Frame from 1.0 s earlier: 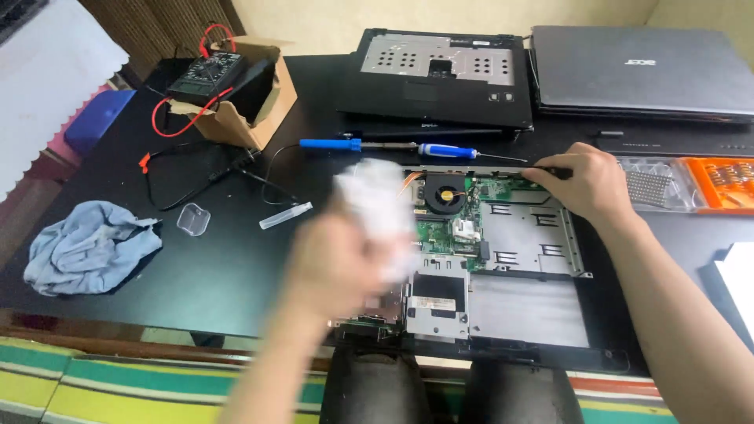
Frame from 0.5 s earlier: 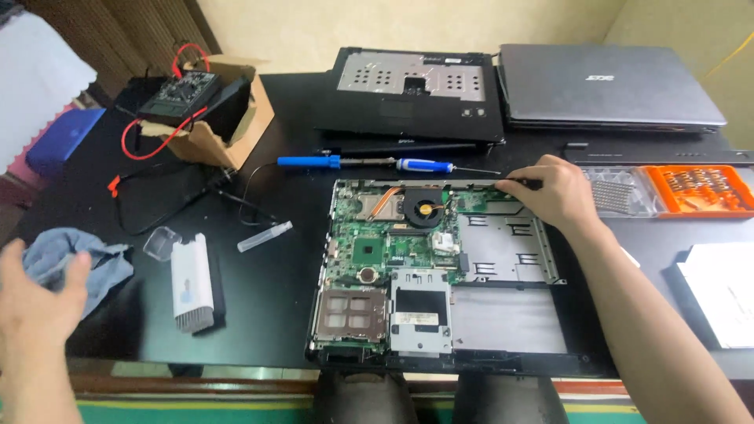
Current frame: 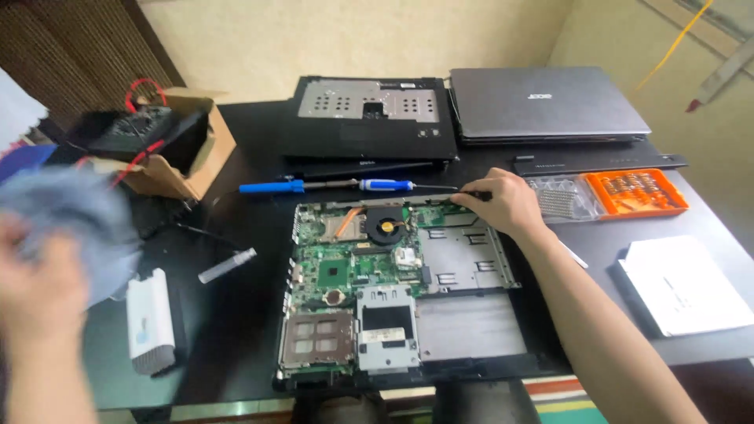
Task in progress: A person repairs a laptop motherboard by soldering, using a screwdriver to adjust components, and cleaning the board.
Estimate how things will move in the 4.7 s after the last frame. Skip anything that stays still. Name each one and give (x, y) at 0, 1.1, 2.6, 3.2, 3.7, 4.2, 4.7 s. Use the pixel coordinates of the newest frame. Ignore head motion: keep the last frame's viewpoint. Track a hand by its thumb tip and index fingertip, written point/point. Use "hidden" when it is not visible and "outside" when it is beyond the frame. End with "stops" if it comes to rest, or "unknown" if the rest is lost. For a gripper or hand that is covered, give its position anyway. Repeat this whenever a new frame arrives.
white handheld air blower: (151, 322) (151, 322) (405, 179) (343, 175) (349, 176) (338, 206) (296, 220)
light blue cloth: (77, 230) (69, 246) (58, 292) stops
left hand: (60, 239)/(66, 238) (49, 253)/(53, 240) (422, 200)/(410, 176) (361, 198)/(342, 177) (368, 201)/(346, 180) (362, 222)/(344, 202) (324, 239)/(303, 220)

